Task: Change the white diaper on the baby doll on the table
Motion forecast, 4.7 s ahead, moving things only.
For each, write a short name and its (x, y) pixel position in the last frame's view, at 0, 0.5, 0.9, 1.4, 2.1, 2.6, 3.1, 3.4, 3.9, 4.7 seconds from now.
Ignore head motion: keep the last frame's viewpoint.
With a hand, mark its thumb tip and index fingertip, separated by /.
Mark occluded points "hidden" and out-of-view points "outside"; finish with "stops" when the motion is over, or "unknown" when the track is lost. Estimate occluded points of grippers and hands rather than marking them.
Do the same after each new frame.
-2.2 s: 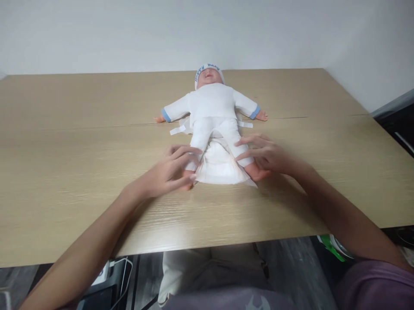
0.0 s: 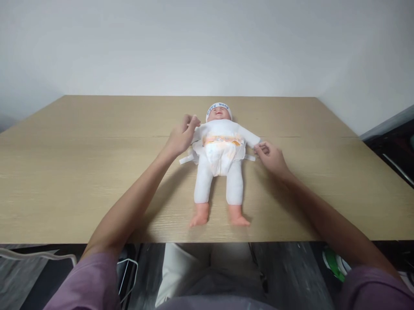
white diaper with orange waistband: (220, 154) (219, 158) (219, 159) (218, 159) (219, 154) (215, 161) (217, 162) (216, 160) (216, 159) (221, 154)
left hand: (200, 117)/(201, 126) (246, 151)/(241, 147) (244, 156)/(242, 142) (233, 153)/(240, 126) (191, 150)/(190, 143) (190, 157)/(180, 161) (204, 136)/(198, 147) (202, 133)/(202, 137) (203, 140)/(198, 138) (218, 172)/(209, 173)
right hand: (253, 146)/(255, 149) (248, 156)/(256, 158) (249, 143)/(255, 153) (232, 153)/(229, 144) (237, 160)/(229, 144) (201, 149)/(210, 148) (198, 148)/(209, 149) (206, 141)/(212, 148) (216, 140)/(215, 141) (227, 174)/(231, 177)

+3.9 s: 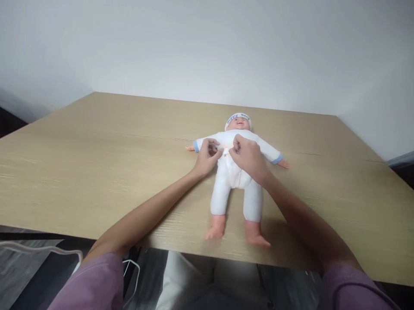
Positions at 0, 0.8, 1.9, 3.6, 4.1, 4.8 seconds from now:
left hand: (224, 149)/(218, 146) (237, 183)/(227, 183) (234, 183)/(227, 184) (236, 181)/(231, 181) (235, 177)/(235, 176) (239, 183)/(234, 180)
right hand: (236, 150)/(235, 151) (244, 187)/(249, 190) (243, 193)/(246, 186) (244, 184)/(250, 187) (245, 183)/(244, 184) (245, 183)/(244, 181)

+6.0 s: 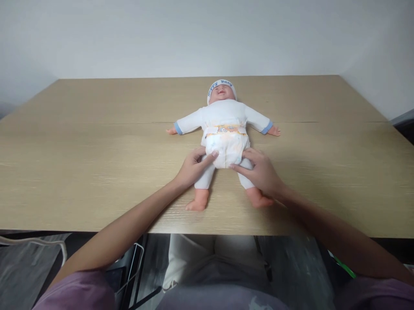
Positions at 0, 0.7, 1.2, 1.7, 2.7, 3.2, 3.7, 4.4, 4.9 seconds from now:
baby doll in white outfit: (225, 121) (225, 121) (225, 121) (225, 121) (225, 121) (225, 121) (225, 121) (225, 124) (245, 216)
white diaper with orange waistband: (226, 145) (226, 144) (226, 144) (227, 145) (226, 145) (225, 145) (225, 145) (225, 145) (273, 253)
left hand: (219, 153)/(217, 161) (222, 159)/(219, 157) (225, 164)/(222, 155) (225, 164)/(221, 159) (220, 165)/(220, 158) (215, 158)/(216, 155) (200, 134)/(196, 135) (203, 126)/(197, 114) (206, 223)/(190, 201)
right hand: (231, 165)/(233, 162) (229, 166)/(238, 162) (230, 160)/(229, 157) (228, 166)/(231, 160) (233, 165)/(233, 160) (244, 156)/(241, 156) (266, 126)/(260, 130) (247, 125)/(250, 115) (273, 176)/(264, 160)

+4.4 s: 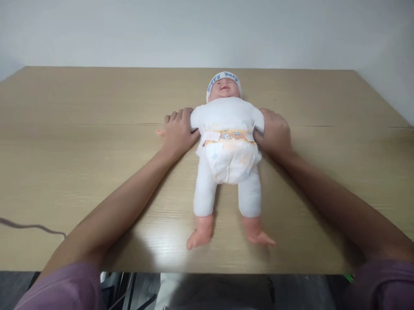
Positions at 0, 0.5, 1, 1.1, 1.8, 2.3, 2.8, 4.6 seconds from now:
baby doll in white outfit: (227, 127) (258, 262) outside outside outside outside outside outside
white diaper with orange waistband: (229, 157) (293, 309) outside outside outside outside outside outside
left hand: (200, 129)/(193, 114) (205, 266)/(185, 236) outside outside outside outside outside outside
right hand: (252, 128)/(256, 116) (292, 205)/(280, 182) outside/(222, 291) (242, 301)/(225, 288) outside/(246, 295) (254, 306)/(247, 285) outside (251, 250)/(253, 240)

